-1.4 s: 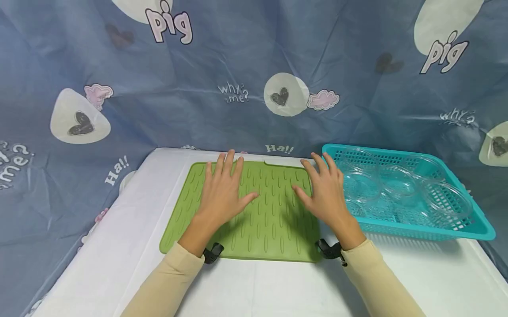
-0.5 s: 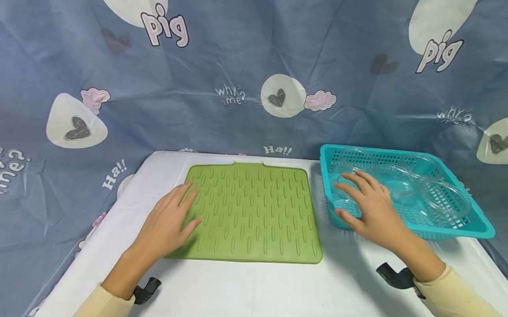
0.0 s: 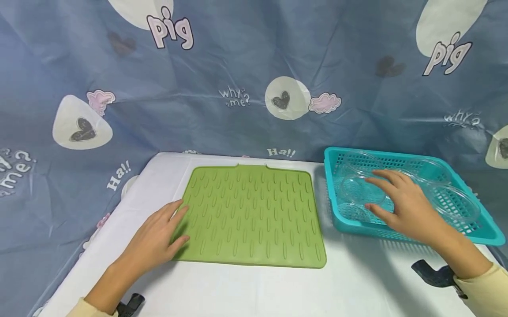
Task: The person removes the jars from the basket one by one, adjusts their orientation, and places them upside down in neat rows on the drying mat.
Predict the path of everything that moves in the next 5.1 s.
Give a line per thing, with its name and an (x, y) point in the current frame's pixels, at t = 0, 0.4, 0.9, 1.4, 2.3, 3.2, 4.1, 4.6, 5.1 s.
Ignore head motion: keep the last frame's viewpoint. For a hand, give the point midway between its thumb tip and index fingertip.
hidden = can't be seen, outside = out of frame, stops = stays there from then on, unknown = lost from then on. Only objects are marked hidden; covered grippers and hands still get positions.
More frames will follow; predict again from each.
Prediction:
clear plastic jar: (360, 197) (360, 197) (360, 197) (360, 198) (360, 192) (367, 184) (339, 165) (305, 164) (277, 167)
left hand: (183, 221) (181, 235) (183, 243) stops
right hand: (358, 193) (358, 191) (355, 189) (358, 193) (360, 187) (369, 178) (333, 155) (297, 158) (267, 162)

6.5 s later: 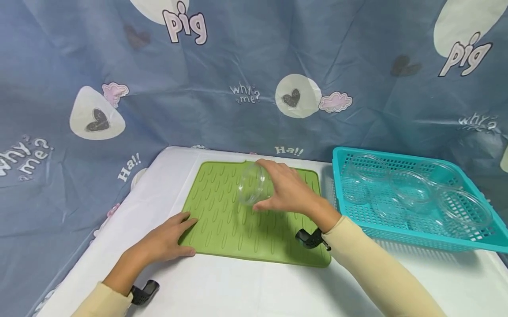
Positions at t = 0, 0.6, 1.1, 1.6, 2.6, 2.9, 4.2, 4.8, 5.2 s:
clear plastic jar: (260, 187) (258, 187) (257, 192) (256, 201) (255, 209) (254, 210) (259, 199) (258, 194) (269, 188)
left hand: (192, 236) (188, 226) (229, 194) (242, 200) (242, 208) (239, 209) (228, 193) (228, 192) (198, 223)
right hand: (250, 184) (247, 185) (246, 191) (245, 202) (249, 210) (255, 211) (276, 193) (279, 187) (274, 183)

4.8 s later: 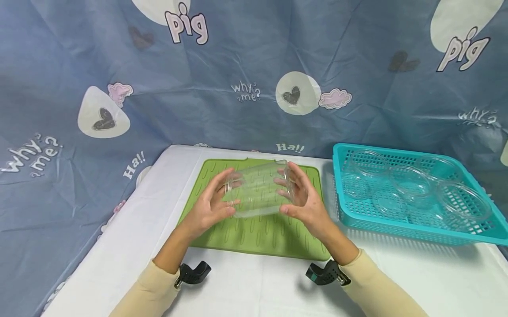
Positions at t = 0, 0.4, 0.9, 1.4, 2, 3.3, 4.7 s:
clear plastic jar: (259, 189) (269, 183) (268, 180) (267, 170) (256, 167) (236, 168) (223, 162)
left hand: (230, 188) (201, 218) (187, 236) (188, 235) stops
right hand: (279, 182) (274, 178) (264, 171) (260, 162) (252, 157) (230, 157) (221, 151)

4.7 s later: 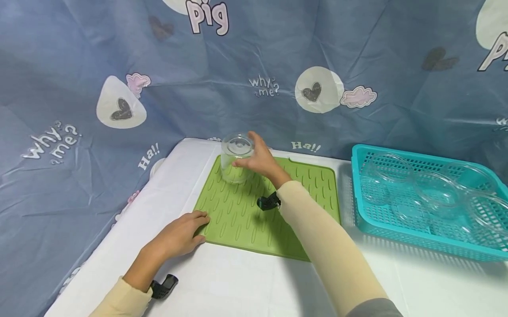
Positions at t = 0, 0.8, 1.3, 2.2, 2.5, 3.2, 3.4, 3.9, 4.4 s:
right hand: (235, 147) (230, 148) (230, 149) (241, 153) (265, 173) (396, 190) (452, 186) (494, 210) (491, 214)

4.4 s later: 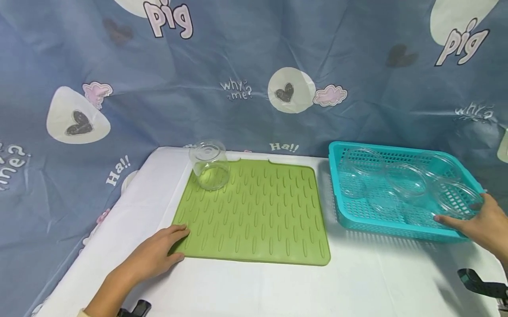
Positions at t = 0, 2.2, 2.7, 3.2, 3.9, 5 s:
clear plastic jar: (447, 203) hidden hidden (445, 144) (346, 138) (279, 185)

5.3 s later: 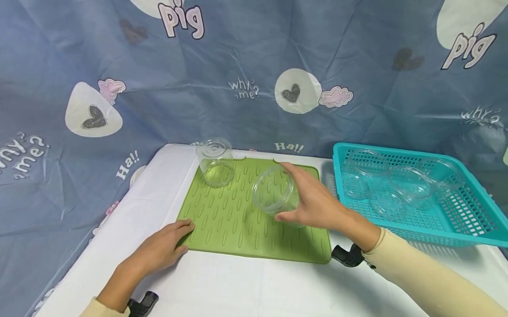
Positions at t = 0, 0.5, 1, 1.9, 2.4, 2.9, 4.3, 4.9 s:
clear plastic jar: (280, 194) (283, 191) (277, 209) (272, 221) (274, 226) (278, 231) (279, 181) (274, 183)
left hand: (187, 237) (193, 230) (251, 205) (255, 217) (241, 216) (238, 226) (190, 249) (191, 249)
right hand: (272, 189) (276, 188) (271, 209) (275, 221) (287, 222) (293, 225) (291, 178) (277, 179)

